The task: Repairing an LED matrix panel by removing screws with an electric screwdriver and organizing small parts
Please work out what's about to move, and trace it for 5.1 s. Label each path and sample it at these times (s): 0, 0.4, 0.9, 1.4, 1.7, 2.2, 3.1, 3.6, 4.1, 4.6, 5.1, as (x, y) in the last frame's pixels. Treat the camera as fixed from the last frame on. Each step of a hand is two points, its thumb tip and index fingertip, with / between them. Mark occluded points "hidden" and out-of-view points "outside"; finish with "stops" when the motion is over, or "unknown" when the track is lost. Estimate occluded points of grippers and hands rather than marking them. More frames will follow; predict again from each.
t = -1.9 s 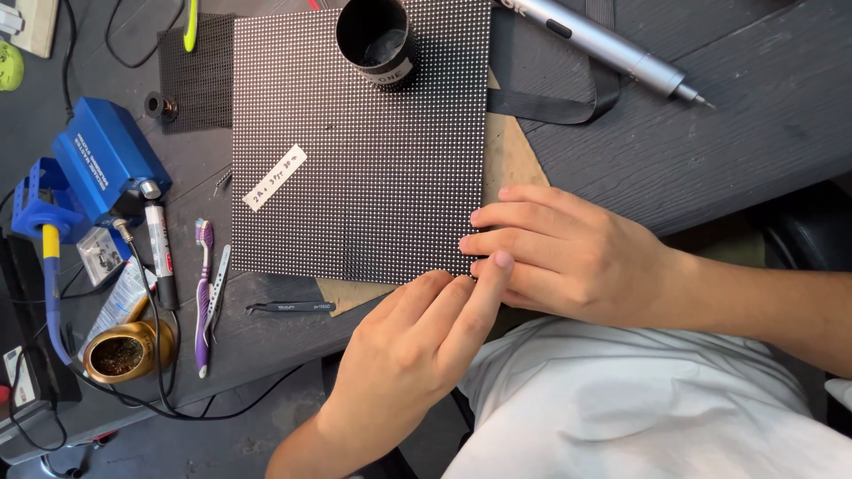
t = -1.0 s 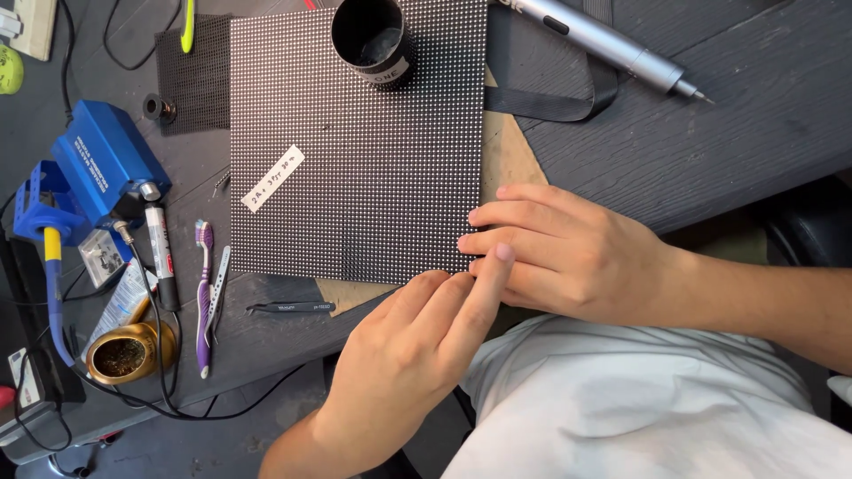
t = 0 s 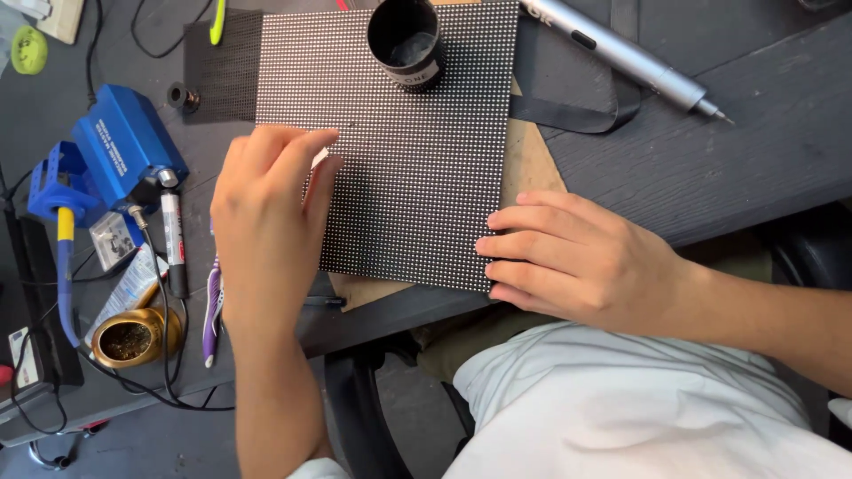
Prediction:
silver electric screwdriver: (626, 57) (626, 57) (626, 57) (626, 57) (626, 57) (626, 57) (663, 47) outside (130, 226) (295, 301) (386, 318)
tiny black screw: (353, 125) (356, 125) (340, 154) (322, 184) (311, 204) hidden hidden hidden hidden hidden (320, 207)
left hand: (327, 155)/(335, 138) (344, 122)/(343, 128) (322, 109)/(316, 121) (295, 202)/(292, 192) (301, 211)/(299, 198) (388, 142)/(415, 125) (600, 2)/(637, 5) (519, 103)/outside (58, 244)/(126, 180) (345, 323)/(335, 257) (448, 312)/(434, 265)
right hand: (490, 291)/(494, 271) (489, 290)/(493, 273) (487, 291)/(489, 270) (475, 293)/(484, 273) (472, 296)/(478, 271) (481, 298)/(486, 280) (496, 298)/(499, 277) (488, 298)/(493, 281) (475, 295)/(481, 276) (477, 293)/(478, 271) (481, 288)/(485, 268)

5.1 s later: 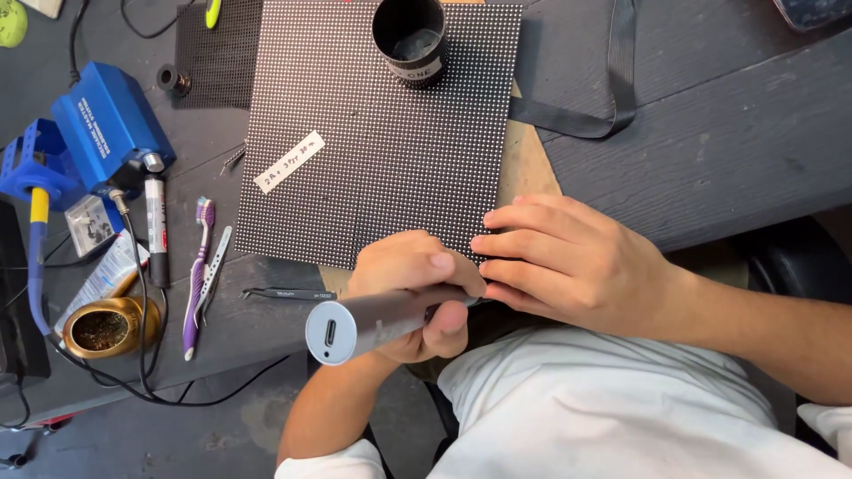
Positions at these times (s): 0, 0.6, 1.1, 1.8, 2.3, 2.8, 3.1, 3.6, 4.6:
silver electric screwdriver: (393, 317) (407, 324) (422, 336) (427, 337) (433, 338) (355, 330) (168, 311) (432, 280) (382, 113)
left hand: (458, 313)/(446, 264) (472, 311)/(466, 268) (480, 315)/(472, 279) (487, 318)/(479, 277) (493, 317)/(484, 281) (439, 333)/(427, 273) (235, 313)/(221, 237) (457, 350)/(446, 292) (283, 211)/(276, 239)
right hand: (487, 290)/(490, 270) (488, 287)/(494, 269) (489, 287)/(492, 266) (486, 289)/(492, 267) (487, 289)/(494, 266) (485, 294)/(490, 270) (478, 303)/(485, 277) (493, 352)/(470, 268) (422, 186)/(415, 201)

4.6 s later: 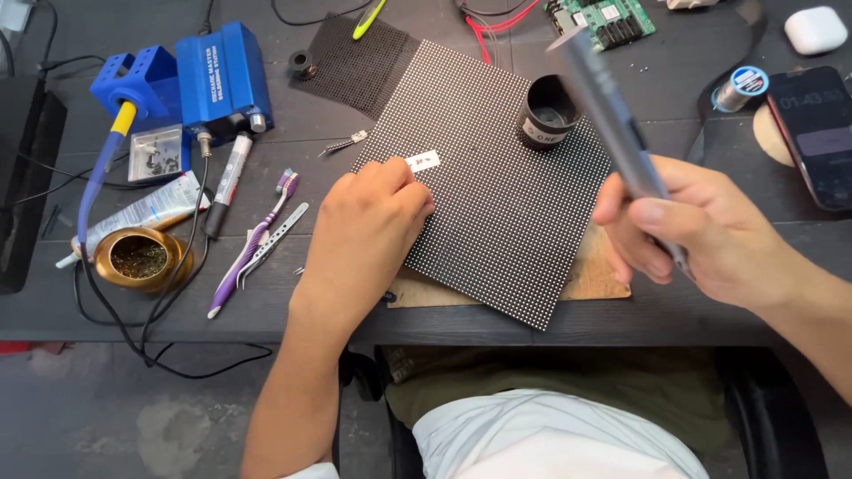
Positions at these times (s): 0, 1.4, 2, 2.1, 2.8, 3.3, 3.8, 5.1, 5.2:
silver electric screwdriver: (622, 146) (481, 242) (482, 211) stops
tiny black screw: hidden hidden hidden hidden (431, 251) (440, 270) (440, 275) stops
left hand: (425, 199)/(408, 221) (436, 208)/(433, 209) (414, 194)/(412, 199) (410, 189)/(405, 195) (425, 255)/(433, 242) (434, 261)/(439, 269) (433, 266)/(439, 272) (446, 273)/(443, 279) (445, 273)/(445, 278)
right hand: (635, 207)/(602, 219) (507, 272)/(463, 278) (507, 245)/(469, 270) (506, 245)/(468, 270) (508, 248)/(469, 272) stops

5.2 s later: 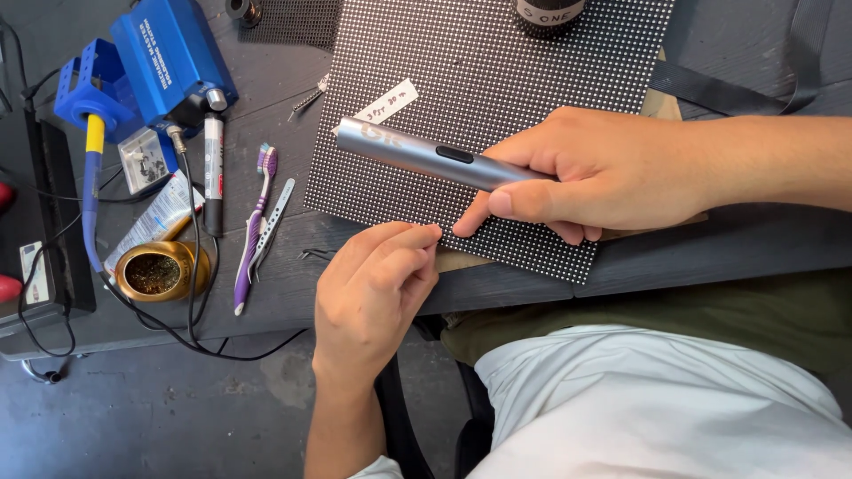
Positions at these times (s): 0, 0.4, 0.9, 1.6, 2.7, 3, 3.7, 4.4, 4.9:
silver electric screwdriver: (450, 162) (450, 162) (451, 163) (456, 169) (282, 249) (292, 257) (313, 257) (320, 258) (328, 260)
left hand: (425, 242)/(417, 256) (422, 246)/(422, 265) (406, 245)/(419, 244) (470, 217)/(449, 163) (342, 235)/(293, 174) (356, 256)/(307, 189) (376, 246)/(391, 212) (387, 242)/(329, 183) (394, 241)/(340, 189)
right hand: (496, 206)/(461, 235) (494, 206)/(461, 233) (496, 207)/(464, 232) (495, 220)/(492, 236) (504, 292)/(476, 268) (505, 273)/(483, 267) (505, 269)/(507, 265) stops

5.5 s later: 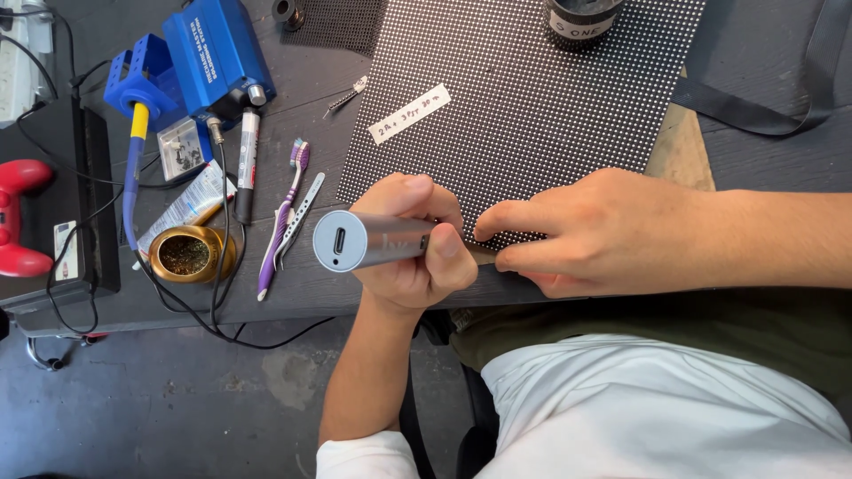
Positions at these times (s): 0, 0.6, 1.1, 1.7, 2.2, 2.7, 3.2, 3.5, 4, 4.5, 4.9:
silver electric screwdriver: (386, 239) (388, 243) (392, 239) (336, 185) (616, 28) outside outside outside (576, 114) (569, 106) (568, 103)
tiny black screw: (490, 71) (490, 71) (490, 71) hidden hidden hidden hidden hidden (485, 141) (498, 156) (499, 158)
left hand: (443, 224)/(420, 186) (448, 226)/(427, 204) (450, 225)/(435, 203) (354, 195)/(360, 166) (465, 80)/(475, 87) (497, 52)/(474, 68) (474, 38)/(462, 45) (442, 59)/(442, 52) (468, 147)/(471, 144) (479, 159)/(465, 167) (477, 158)/(467, 172)
right hand: (529, 266)/(526, 257) (530, 266)/(526, 256) (532, 268)/(529, 259) (512, 291)/(500, 211) (630, 165)/(628, 181) (760, 45)/(743, 116) (715, 75)/(717, 133) (683, 119)/(689, 152) (620, 175)/(652, 174) (614, 162)/(642, 154) (613, 162)/(641, 157)

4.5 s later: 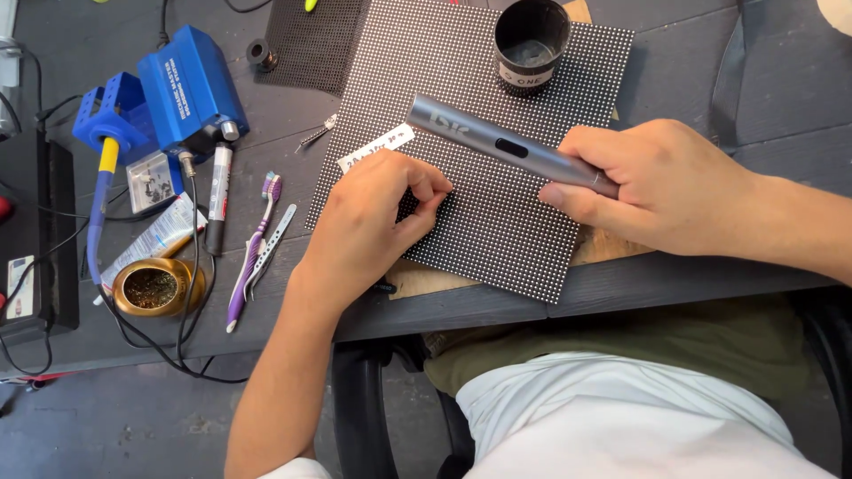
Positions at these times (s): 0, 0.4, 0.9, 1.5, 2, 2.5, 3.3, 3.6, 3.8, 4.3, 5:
silver electric screwdriver: (513, 148) (512, 145) (513, 143) (512, 142) (509, 144) (424, 146) (376, 115) (391, 117) (401, 121) stops
left hand: (435, 194)/(421, 202) (433, 193)/(423, 207) (432, 190)/(417, 197) (441, 192)/(426, 204) (436, 196)/(428, 191) (425, 158)/(462, 143) (438, 133)/(412, 101) (448, 136)/(417, 101) (456, 137)/(424, 104) (454, 134)/(419, 106) (450, 137)/(417, 111)
right hand: (554, 196)/(577, 189) (552, 196)/(577, 191) (555, 194)/(576, 189) (554, 193)/(580, 189) (550, 198)/(572, 193) (497, 242)/(500, 191) (496, 308)/(455, 221) stops

